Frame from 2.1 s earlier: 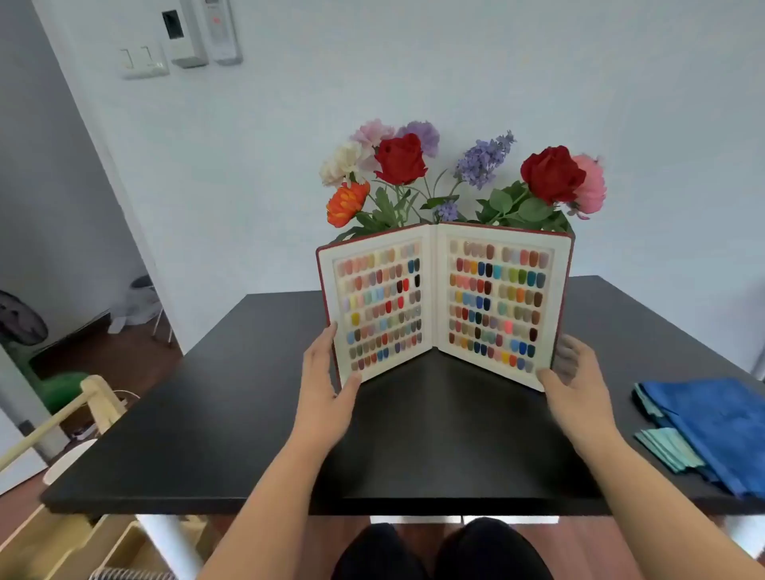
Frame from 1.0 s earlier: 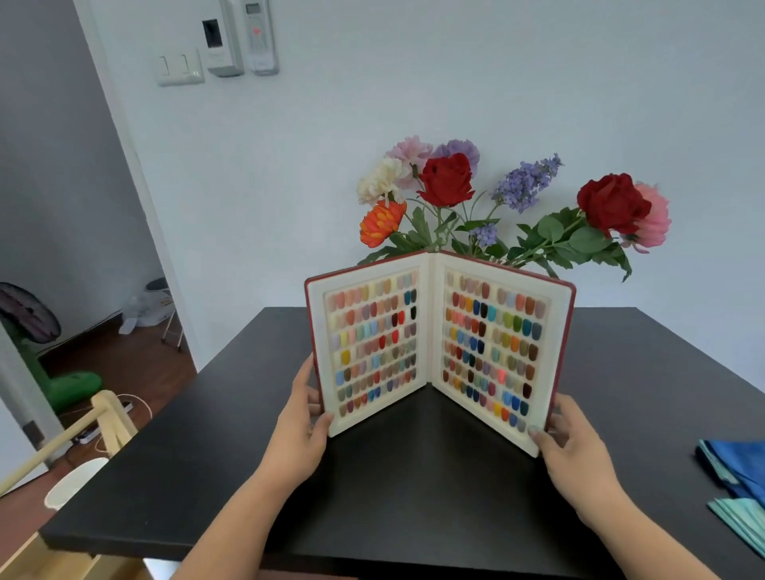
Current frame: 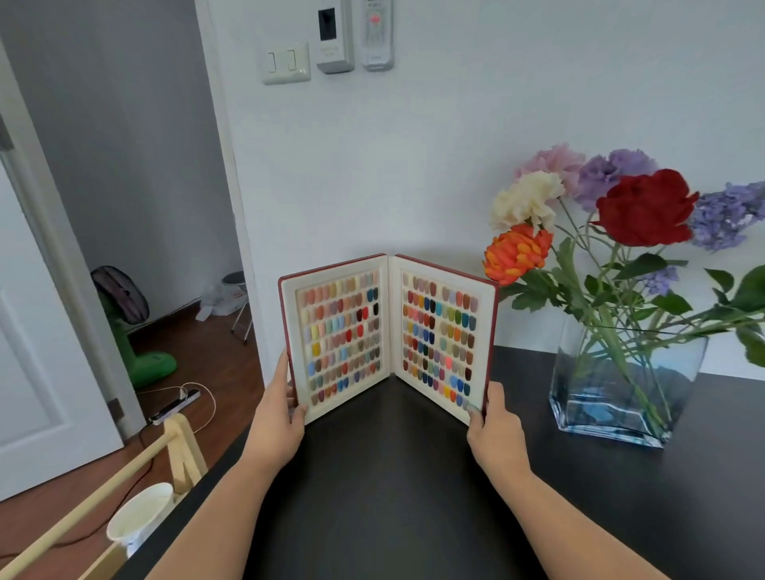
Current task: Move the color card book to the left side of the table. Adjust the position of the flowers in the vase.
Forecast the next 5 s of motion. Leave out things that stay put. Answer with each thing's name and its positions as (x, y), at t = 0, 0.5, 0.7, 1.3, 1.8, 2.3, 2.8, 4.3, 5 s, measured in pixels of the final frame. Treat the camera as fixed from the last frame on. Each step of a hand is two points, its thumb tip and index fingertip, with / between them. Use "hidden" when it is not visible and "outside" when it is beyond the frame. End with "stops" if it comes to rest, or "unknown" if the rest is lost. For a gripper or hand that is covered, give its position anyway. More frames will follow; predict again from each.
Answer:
nail color card book: (390, 332) (389, 306) (389, 300) (393, 294) stops
red rose: (646, 208) (646, 208) (646, 208) (646, 208) (646, 208) (646, 208) (646, 208) (613, 176) (602, 185)
left hand: (307, 402)/(287, 345) (321, 366)/(305, 316) (323, 359)/(308, 311) (331, 348)/(315, 304) (333, 350)/(317, 309) (388, 341)/(389, 318) (558, 336)/(565, 331) (585, 256)/(587, 252) (567, 279)/(577, 267)
right hand: (467, 411)/(483, 385) (456, 370)/(470, 352) (456, 363)/(469, 345) (452, 356)/(464, 338) (450, 357)/(464, 336) (477, 413)/(471, 384) (763, 414)/(736, 403) outside/(755, 163) (758, 128)/(741, 138)

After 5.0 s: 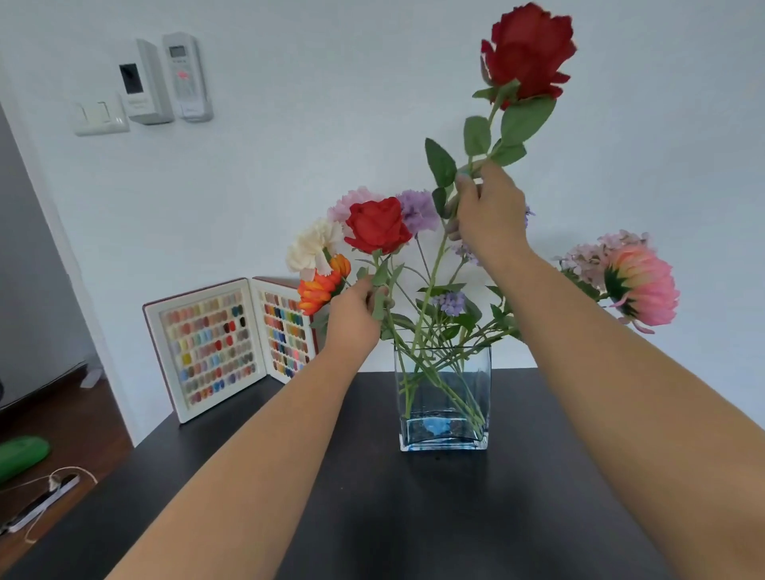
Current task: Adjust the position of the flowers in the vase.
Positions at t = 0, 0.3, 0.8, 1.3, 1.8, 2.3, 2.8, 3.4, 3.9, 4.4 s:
red rose: (378, 226) (381, 225) (379, 222) (381, 211) (375, 182) (386, 214) (418, 221) (422, 228) (404, 234) (395, 237)
dark red rose: (527, 51) (506, 97) (534, 76) (476, 172) (483, 182) (451, 216) (483, 218) (488, 224) (473, 231) (462, 233)
left hand: (374, 310)/(381, 298) (378, 298)/(393, 296) (374, 296)/(389, 291) (379, 284)/(393, 281) (375, 266)/(391, 260) (394, 302)/(401, 287) (424, 303)/(434, 294) (423, 302)/(438, 301) (435, 326)/(430, 319) (437, 320)/(435, 318)
right hand: (465, 177)/(458, 184) (453, 206)/(445, 209) (463, 187)/(456, 190) (441, 260)/(440, 262) (451, 269)/(453, 270) (436, 304)/(440, 319) (453, 307)/(450, 313) (448, 316)/(445, 312) (459, 325)/(443, 300) (506, 370)/(484, 359)

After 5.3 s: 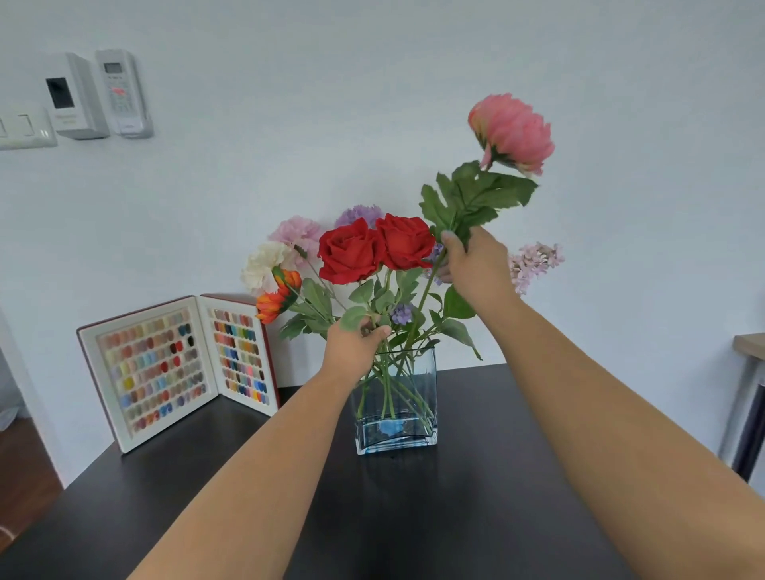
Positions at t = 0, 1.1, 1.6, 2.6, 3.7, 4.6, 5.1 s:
red rose: (350, 252) (334, 248) (329, 244) (322, 238) (334, 235) (362, 236) (354, 248)
dark red rose: (405, 242) (387, 237) (377, 236) (360, 229) (376, 226) (402, 235) (397, 251)
coral pink peony: (512, 133) (498, 252) (445, 236) (417, 230) (432, 228) (467, 248) (466, 256)
pale pink lilac sprig: (533, 263) (533, 263) (533, 263) (461, 167) (457, 194) (426, 203) (429, 215)
left hand: (386, 327)/(379, 328) (374, 331)/(363, 327) (411, 345)/(365, 310) (392, 327)/(361, 313) (396, 323)/(373, 331) (401, 334)/(384, 325) (305, 337)/(307, 347)
right hand: (445, 233)/(451, 254) (458, 321)/(465, 318) (424, 305)/(418, 315) (437, 252)/(426, 252) (435, 281)/(436, 281) (396, 317)/(405, 314) (405, 345)/(431, 335)

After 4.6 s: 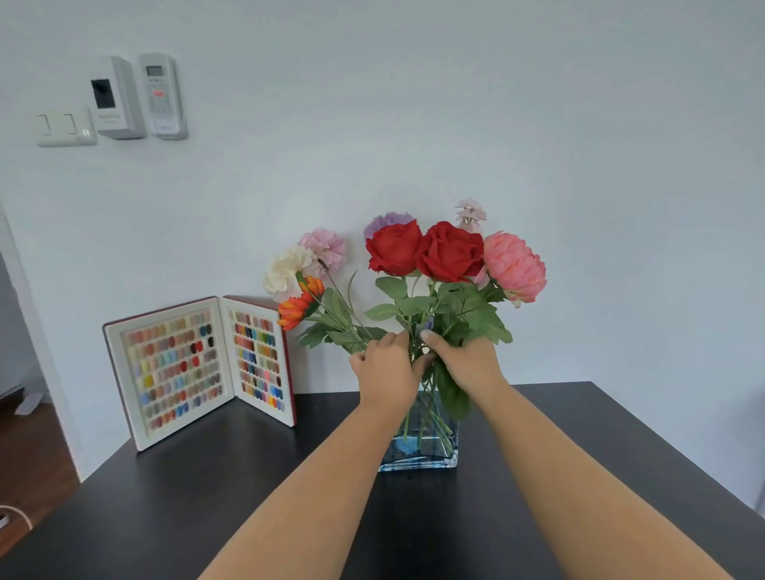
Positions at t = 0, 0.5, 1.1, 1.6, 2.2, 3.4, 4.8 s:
red rose: (396, 248) (466, 290) stops
dark red rose: (451, 252) (503, 291) stops
pale pink lilac sprig: (470, 216) (472, 229) (472, 229) (472, 229) (472, 229) (492, 229) (457, 221)
cream carnation: (290, 269) (290, 269) (285, 270) (298, 225) (371, 230) (312, 234) (269, 276)
orange flower: (300, 304) (300, 304) (303, 295) (322, 243) (344, 274) (329, 292) (310, 299)
light pink carnation: (323, 249) (323, 249) (321, 246) (358, 218) (385, 204) hidden (296, 263)
lavender sprig: hidden hidden hidden hidden hidden (464, 247) (417, 242)
left hand: (426, 349)/(407, 338) (325, 346)/(327, 356) (365, 329)/(355, 322) (354, 309)/(344, 292) (379, 353)/(377, 325) (335, 260)/(308, 237) (310, 309)/(305, 314)
right hand: (422, 332)/(431, 328) (429, 361)/(456, 352) (420, 386)/(429, 353) (401, 372)/(419, 337) (411, 367)/(417, 343) (482, 258)/(496, 252) (433, 238)/(426, 190)

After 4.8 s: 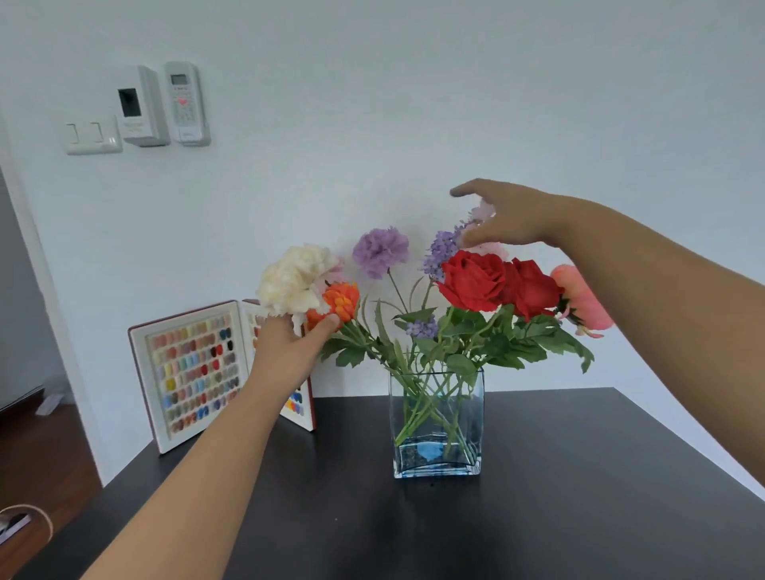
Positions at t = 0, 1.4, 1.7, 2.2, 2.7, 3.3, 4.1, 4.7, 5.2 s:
pale pink lilac sprig: (486, 225) (541, 243) stops
cream carnation: (296, 281) (420, 197) (440, 216) (475, 229) stops
orange flower: (336, 304) (342, 310) (356, 301) (357, 286) (362, 222) (358, 165) (387, 189) (398, 271) (405, 270)
light pink carnation: (331, 268) (320, 277) (332, 264) (337, 251) (350, 173) (345, 118) (387, 145) (400, 219) (367, 227)
lavender sprig: (448, 246) (445, 266) stops
left hand: (336, 314)/(331, 318) (366, 340)/(365, 333) (380, 335)/(378, 323) (384, 304)/(380, 295) (381, 251)/(381, 248) (380, 198)/(381, 193) (410, 220)/(412, 221) (423, 309)/(415, 296) (423, 365)/(385, 310)
right hand: (459, 242)/(451, 193) (418, 265)/(440, 269) (429, 277)/(459, 270) (509, 360)/(501, 358) (513, 405)/(499, 399) (508, 423)/(492, 419) (505, 442)/(490, 440) (503, 379)/(517, 360) (481, 342)/(475, 345)

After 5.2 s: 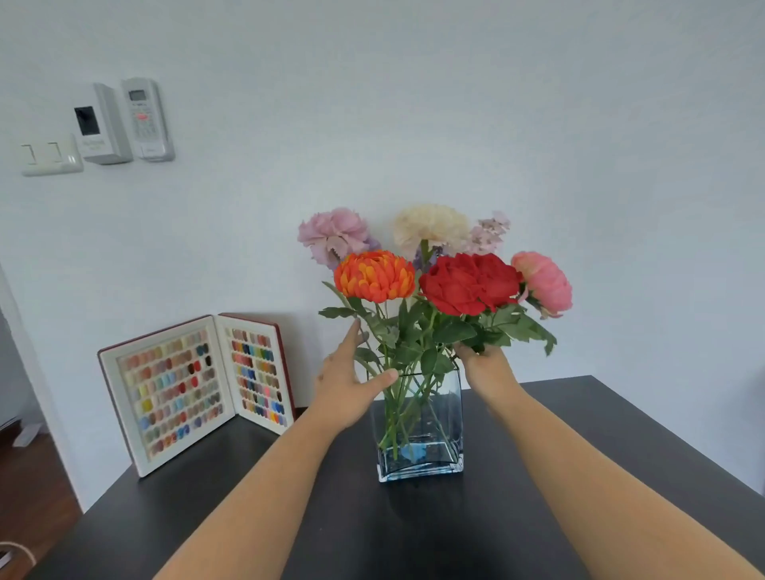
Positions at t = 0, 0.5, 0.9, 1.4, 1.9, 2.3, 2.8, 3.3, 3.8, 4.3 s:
red rose: (455, 285) (415, 283) (423, 285) (418, 291) stops
dark red rose: (496, 280) (447, 258) (470, 277) (499, 292) stops
coral pink peony: (543, 282) (495, 243) (523, 282) (554, 300) stops
pale pink lilac sprig: (488, 233) (441, 214) (484, 236) (497, 247) stops
cream carnation: (432, 227) (394, 226) (403, 234) (408, 240) stops
orange flower: (374, 275) (350, 284) (347, 291) stops
light pink carnation: (333, 234) (353, 220) (360, 222) (371, 231) stops
purple carnation: (335, 259) (335, 255) (338, 255) (339, 253) (339, 253) (326, 254) (297, 236) (215, 231) (79, 204) (124, 189)
lavender sprig: (427, 258) (427, 258) (427, 258) (427, 258) (427, 258) (427, 258) (427, 258) (374, 256) (318, 254) (306, 260)
left hand: (397, 368)/(358, 315) (387, 368)/(375, 340) (382, 377)/(373, 343) (327, 335)/(335, 332) (351, 329)/(349, 344) (339, 322)/(342, 332) (334, 279)/(339, 281) (261, 262)/(263, 258) (162, 233)/(162, 231) (192, 234)/(196, 237)
right hand: (454, 341)/(449, 344) (452, 333)/(456, 347) (437, 359)/(441, 370) (460, 391)/(460, 360) (387, 411)/(363, 394) (358, 412)/(359, 350) (351, 411)/(365, 348) (358, 411)/(367, 350) (365, 401)/(379, 347) (369, 399)/(371, 363)

